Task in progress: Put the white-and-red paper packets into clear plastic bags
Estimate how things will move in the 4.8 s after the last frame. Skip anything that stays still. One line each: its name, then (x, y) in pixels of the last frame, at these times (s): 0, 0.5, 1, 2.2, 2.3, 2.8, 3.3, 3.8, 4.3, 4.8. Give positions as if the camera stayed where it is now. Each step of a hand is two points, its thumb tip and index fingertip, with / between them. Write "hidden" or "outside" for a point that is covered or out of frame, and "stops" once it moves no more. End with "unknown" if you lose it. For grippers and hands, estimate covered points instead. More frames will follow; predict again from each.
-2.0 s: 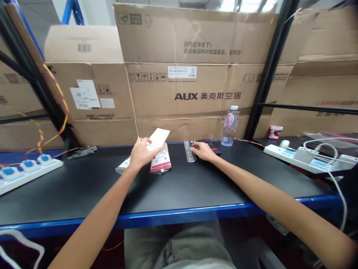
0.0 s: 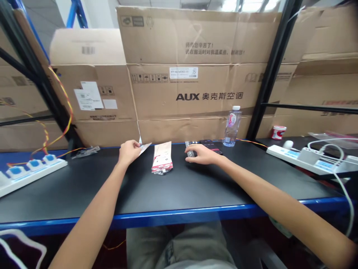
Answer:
white paper packet in clear sleeve: (140, 150) (180, 171) (180, 157) (180, 149) (182, 148) (185, 145) (169, 142) (169, 146) (161, 150) (161, 152)
clear stencil ruler: hidden hidden hidden hidden hidden hidden (183, 141) (190, 140) (191, 149) (187, 151)
left hand: (139, 150)/(140, 148) (168, 149)/(169, 144) (177, 156)/(173, 152) (182, 162)/(178, 145) (183, 164)/(180, 145) (184, 165)/(181, 143) (172, 154)/(166, 141) (172, 157)/(168, 145) (165, 154)/(158, 149) (165, 155)/(158, 151)
right hand: (187, 160)/(184, 154) (180, 150)/(173, 150) (184, 148)/(180, 142) (179, 151)/(178, 143) (179, 152)/(177, 145) (180, 150)/(180, 144) (189, 145)/(191, 140) (194, 137)/(196, 138) (192, 145)/(193, 140) (186, 161)/(185, 157)

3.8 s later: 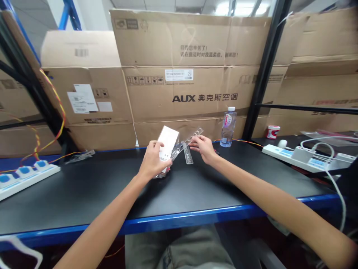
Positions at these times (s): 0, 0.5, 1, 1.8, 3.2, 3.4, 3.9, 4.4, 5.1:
white paper packet in clear sleeve: (166, 149) (158, 153) (158, 155) stops
clear stencil ruler: (187, 142) (189, 150) (185, 153) (187, 153) (186, 156) stops
left hand: (169, 160)/(165, 148) (163, 157)/(155, 152) (162, 158)/(155, 154) (163, 158)/(156, 154) (162, 159)/(156, 156) (163, 159)/(156, 156) (163, 160)/(157, 156) (163, 160)/(157, 156) (157, 158)/(152, 156)
right hand: (191, 139)/(193, 140) (190, 146)/(190, 142) (183, 163)/(183, 159) (189, 149)/(183, 150) (189, 166)/(184, 162) (190, 164)/(184, 163) (189, 164)/(185, 164) (185, 158)/(183, 155) (181, 147)/(185, 141)

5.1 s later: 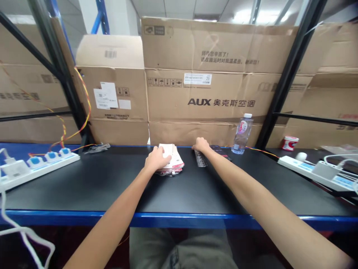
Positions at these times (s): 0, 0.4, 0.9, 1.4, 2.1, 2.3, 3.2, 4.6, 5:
left hand: (170, 156)/(164, 154) (170, 157)/(165, 154) (170, 159)/(166, 156) (169, 158)/(166, 155) (170, 159)/(169, 157) stops
right hand: (192, 149)/(196, 143) (193, 151)/(195, 145) (197, 148)/(198, 148) (197, 148)/(198, 148) (194, 151)/(198, 147) (193, 153)/(197, 146) (195, 153)/(200, 147) (200, 157)/(198, 154) (199, 157)/(198, 152)

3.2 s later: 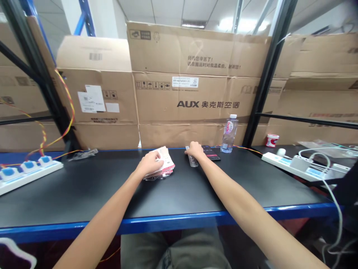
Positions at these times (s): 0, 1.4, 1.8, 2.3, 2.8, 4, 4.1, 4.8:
clear stencil ruler: (192, 158) (192, 158) (192, 158) (192, 158) (189, 157) (191, 156) (189, 155) (181, 159)
left hand: (161, 162)/(160, 160) (161, 162)/(160, 161) (161, 162)/(161, 162) (157, 161)/(159, 158) (161, 158)/(161, 158) (161, 157)/(162, 155) (162, 158)/(165, 154) (166, 164)/(158, 157)
right hand: (186, 154)/(190, 148) (191, 158)/(189, 156) (190, 158)/(189, 154) (185, 150)/(189, 143) (191, 159)/(191, 153) (196, 157)/(195, 151) (195, 155)/(194, 149) (187, 161)/(186, 159)

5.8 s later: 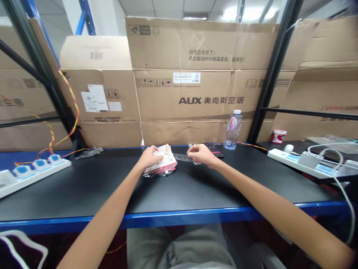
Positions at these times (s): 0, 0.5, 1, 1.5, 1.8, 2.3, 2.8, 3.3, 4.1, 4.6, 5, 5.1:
white paper packet in clear sleeve: (161, 160) (160, 160) (160, 160) (160, 161) (163, 163) (164, 164) (166, 164) (160, 147) (184, 159) (176, 154) (163, 156) (162, 156)
clear stencil ruler: (182, 158) (171, 164) (168, 167) (166, 170) hidden hidden hidden hidden hidden hidden hidden hidden
left hand: (161, 158)/(159, 153) (162, 156)/(160, 153) (161, 156)/(159, 153) (161, 155)/(158, 153) (166, 156)/(164, 153) (169, 157)/(167, 155) (168, 156)/(167, 154) (158, 143)/(154, 140) (169, 150)/(166, 141) (172, 154)/(171, 149) unknown
right hand: (189, 157)/(188, 156) (179, 168)/(174, 160) (175, 173)/(173, 167) (171, 180)/(170, 179) (173, 169)/(171, 169) (173, 166)/(172, 164) (175, 169)/(169, 169) (179, 155)/(178, 153) (188, 148)/(177, 155) (183, 156)/(180, 153) (193, 157)/(192, 156) (194, 157)/(193, 156)

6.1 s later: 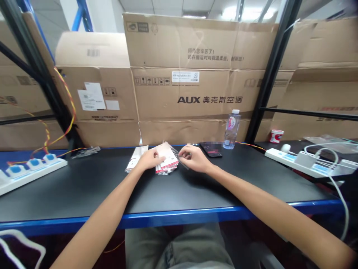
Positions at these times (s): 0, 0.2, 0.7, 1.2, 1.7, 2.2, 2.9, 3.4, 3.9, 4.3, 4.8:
white-and-red paper packet in clear sleeve: (166, 156) (165, 156) (164, 153) (158, 147) (154, 145) (154, 144) (166, 148) (170, 150) (169, 151) (170, 153) (173, 152)
left hand: (165, 158)/(159, 158) (162, 159)/(158, 154) (161, 154)/(158, 149) (154, 149)/(150, 142) (150, 149)/(149, 142) (150, 149)/(149, 142) (162, 149)/(161, 143) (167, 152)/(164, 144) (166, 152)/(163, 145) (168, 153)/(165, 148) (173, 159)/(174, 156)
right hand: (183, 159)/(180, 158) (180, 168)/(175, 168) (182, 163)/(179, 162) (181, 159)/(181, 156) (180, 160)/(180, 157) (181, 156)/(181, 153) (179, 159)/(181, 156) (180, 154)/(183, 153) (182, 154)/(182, 147) (182, 154)/(182, 151) (176, 160)/(177, 155)

